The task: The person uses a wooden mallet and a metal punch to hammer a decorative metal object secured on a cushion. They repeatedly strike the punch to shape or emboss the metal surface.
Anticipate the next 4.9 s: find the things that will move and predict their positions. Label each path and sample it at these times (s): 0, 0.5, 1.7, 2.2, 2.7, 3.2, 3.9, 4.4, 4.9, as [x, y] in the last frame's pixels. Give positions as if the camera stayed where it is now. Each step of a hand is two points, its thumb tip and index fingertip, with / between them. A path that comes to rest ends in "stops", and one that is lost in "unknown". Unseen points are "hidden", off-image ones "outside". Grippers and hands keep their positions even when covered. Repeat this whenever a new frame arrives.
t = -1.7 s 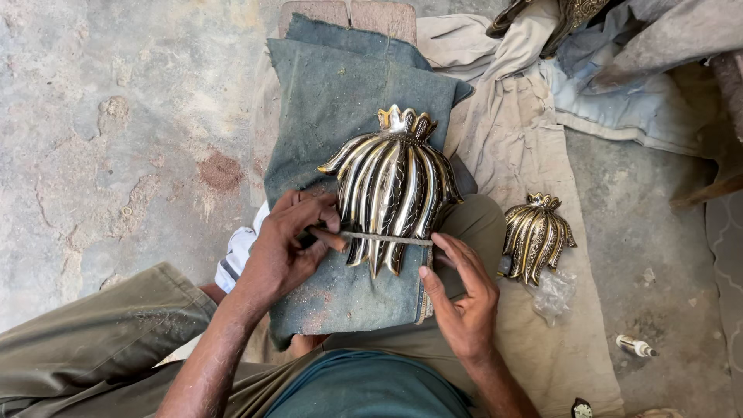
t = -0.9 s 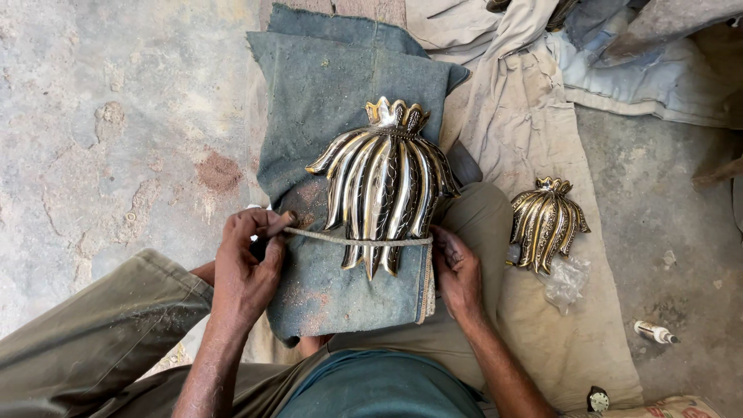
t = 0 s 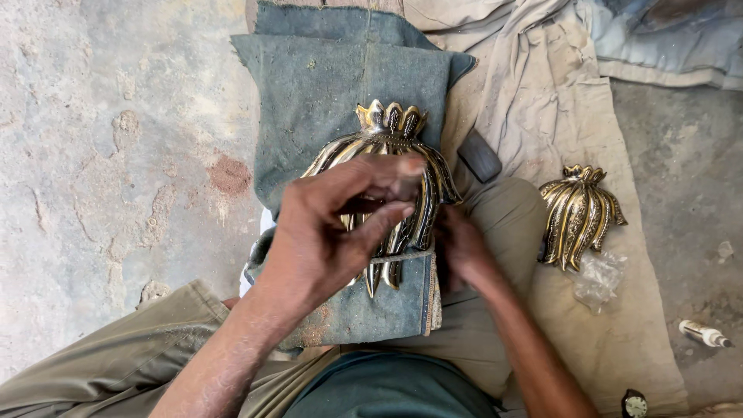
wooden mallet stick: [445, 253] [608, 168] [580, 160] [519, 244] [514, 204] [533, 221] [563, 225] [638, 118] [649, 99]
metal punch: [404, 182] [428, 152] [426, 162] [424, 332] [403, 312] [402, 192] [423, 82] [437, 82] [436, 78]
left hand: [410, 211]/[418, 167] [429, 187]/[432, 142] [436, 184]/[439, 142] [390, 297]/[386, 280] [425, 324]/[425, 302] [406, 240]/[403, 201] [403, 129]/[418, 99] [403, 132]/[430, 85] [393, 134]/[430, 79]
right hand: [444, 234]/[439, 213] [544, 247]/[573, 187] [612, 227]/[613, 198] [492, 265]/[508, 237] [489, 236]/[509, 209] [509, 236]/[515, 214] [537, 232]/[547, 216] [560, 211]/[580, 176] [566, 198]/[586, 150]

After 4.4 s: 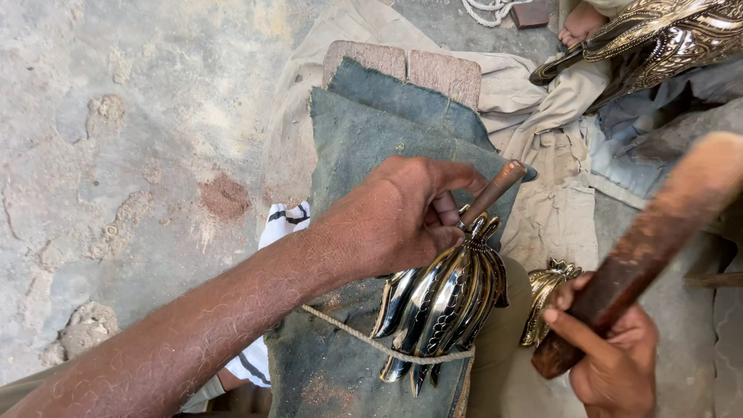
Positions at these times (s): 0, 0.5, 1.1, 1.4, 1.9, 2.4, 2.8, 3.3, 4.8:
wooden mallet stick: [636, 253] [650, 242] [688, 230] [670, 221] [617, 253] [636, 234] [696, 189] [579, 138] [649, 305]
metal punch: [491, 194] [495, 193] [494, 191] [497, 200] [510, 227] [504, 221] [497, 197] [429, 174] [509, 258]
left hand: [444, 234]/[479, 191] [435, 235]/[483, 189] [465, 232]/[480, 197] [451, 216]/[483, 199] [448, 239]/[492, 221] [450, 235]/[491, 211] [434, 229]/[473, 189] [405, 220]/[420, 177] [496, 249]/[510, 239]
right hand: [554, 317]/[576, 289] [563, 308]/[585, 267] [603, 278]/[626, 236] [610, 296]/[617, 249] [595, 312]/[601, 296] [601, 306]/[613, 273] [634, 273]/[644, 226] [639, 198]/[626, 159] [561, 335]/[576, 328]

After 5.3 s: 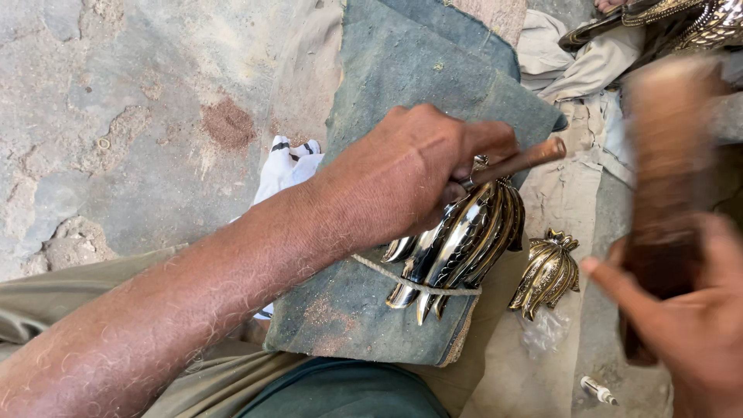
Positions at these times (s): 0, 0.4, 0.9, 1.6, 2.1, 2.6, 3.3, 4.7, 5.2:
wooden mallet stick: [668, 209] [615, 103] [605, 43] [681, 237] [589, 285] [635, 341] [694, 290] [702, 271] [690, 169]
metal punch: [517, 164] [466, 129] [423, 118] [521, 166] [538, 211] [537, 222] [506, 169] [472, 140] [505, 159]
left hand: [453, 185]/[509, 147] [423, 176]/[450, 126] [429, 172]/[417, 123] [475, 174]/[515, 144] [525, 185]/[532, 194] [515, 200]/[528, 205] [460, 180]/[497, 151] [437, 172]/[467, 134] [472, 183]/[487, 148]
right hand: [602, 265]/[648, 238] [611, 172]/[638, 110] [610, 121]/[621, 59] [592, 281]/[617, 240] [525, 324]/[542, 307] [525, 324]/[550, 320] [639, 275]/[700, 235] [643, 239]/[671, 198] [617, 257]/[638, 212]

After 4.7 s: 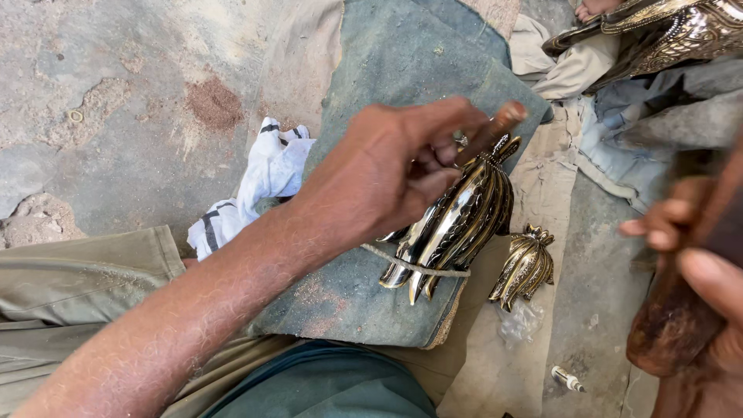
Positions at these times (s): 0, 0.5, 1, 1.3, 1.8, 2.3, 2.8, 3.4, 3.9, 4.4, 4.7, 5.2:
wooden mallet stick: [697, 273] [681, 177] [621, 223] [663, 292] [668, 325] [697, 271] [631, 141] [649, 131] [594, 189] [592, 252] [600, 282] [680, 261]
metal punch: [488, 136] [519, 156] [530, 190] [529, 220] [527, 224] [493, 139] [506, 162] [491, 144] [503, 169] [510, 214] [525, 201] [514, 176]
left hand: [449, 166]/[484, 129] [484, 179]/[503, 144] [493, 176]/[489, 181] [515, 191]/[550, 197] [500, 214]/[523, 217] [450, 168]/[482, 132] [482, 168]/[494, 146] [451, 179]/[475, 131] [466, 210]/[503, 155] [491, 189]/[532, 189] [508, 191]/[523, 196] [468, 182]/[506, 159]
right hand: [643, 241]/[670, 203] [608, 259]/[630, 216] [592, 278]/[605, 259] [571, 287]/[597, 283] [566, 289]/[593, 285] [603, 288]/[637, 263] [605, 223]/[628, 201] [628, 211]/[647, 179] [611, 255]/[614, 208] [528, 285]/[558, 269] [519, 294]/[546, 280] [592, 278]/[628, 260]

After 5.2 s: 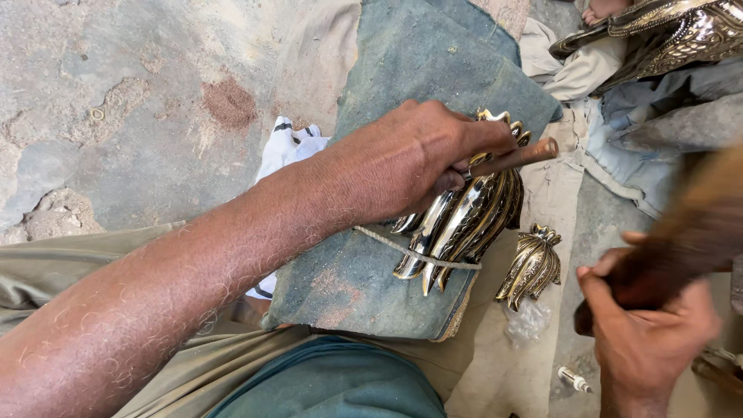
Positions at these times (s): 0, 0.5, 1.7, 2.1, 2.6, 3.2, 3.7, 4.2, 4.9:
wooden mallet stick: [673, 246] [693, 215] [530, 31] [591, 63] [672, 106] [673, 203] [551, 234] [692, 154] [598, 82]
metal punch: [511, 160] [501, 157] [396, 123] [404, 127] [459, 133] [506, 166] [493, 199] [447, 116] [454, 134]
left hand: [466, 167]/[503, 143] [459, 176]/[498, 142] [423, 161]/[398, 126] [423, 165]/[402, 131] [427, 179]/[449, 130] [484, 176]/[500, 151] [481, 185]/[494, 182] [431, 165]/[445, 113] [425, 174]/[448, 123]
right hand: [588, 265]/[623, 247] [628, 236]/[674, 196] [633, 106]/[602, 66] [614, 118]/[573, 73] [622, 192]/[651, 129] [586, 247]/[600, 237] [533, 280]/[545, 270] [608, 222]/[641, 189] [626, 156]/[615, 118]

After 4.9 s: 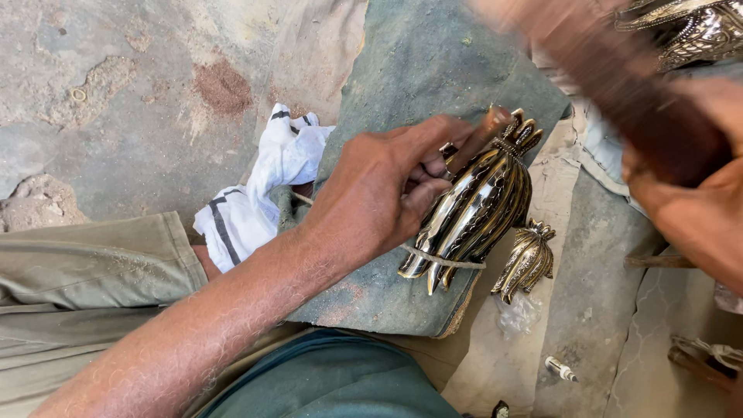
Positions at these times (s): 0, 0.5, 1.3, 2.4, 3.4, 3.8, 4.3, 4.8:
wooden mallet stick: [621, 87] [599, 55] [718, 66] [584, 164] [566, 271] [611, 296] [693, 176] [685, 112]
metal punch: [476, 142] [432, 139] [419, 147] [494, 168] [530, 234] [507, 157] [476, 149] [469, 155]
left hand: [440, 182]/[471, 130] [436, 188]/[431, 136] [433, 184]/[417, 152] [456, 201]/[500, 154] [508, 211]/[522, 209] [456, 186]/[518, 148] [444, 194]/[475, 139] [441, 202]/[466, 146]
right hand: [644, 167]/[635, 127] [657, 103]/[642, 56] [661, 149]/[652, 110] [614, 223]/[629, 222] [516, 284]/[539, 279] [522, 287]/[541, 287] [619, 209]/[639, 209] [627, 184]/[635, 152]

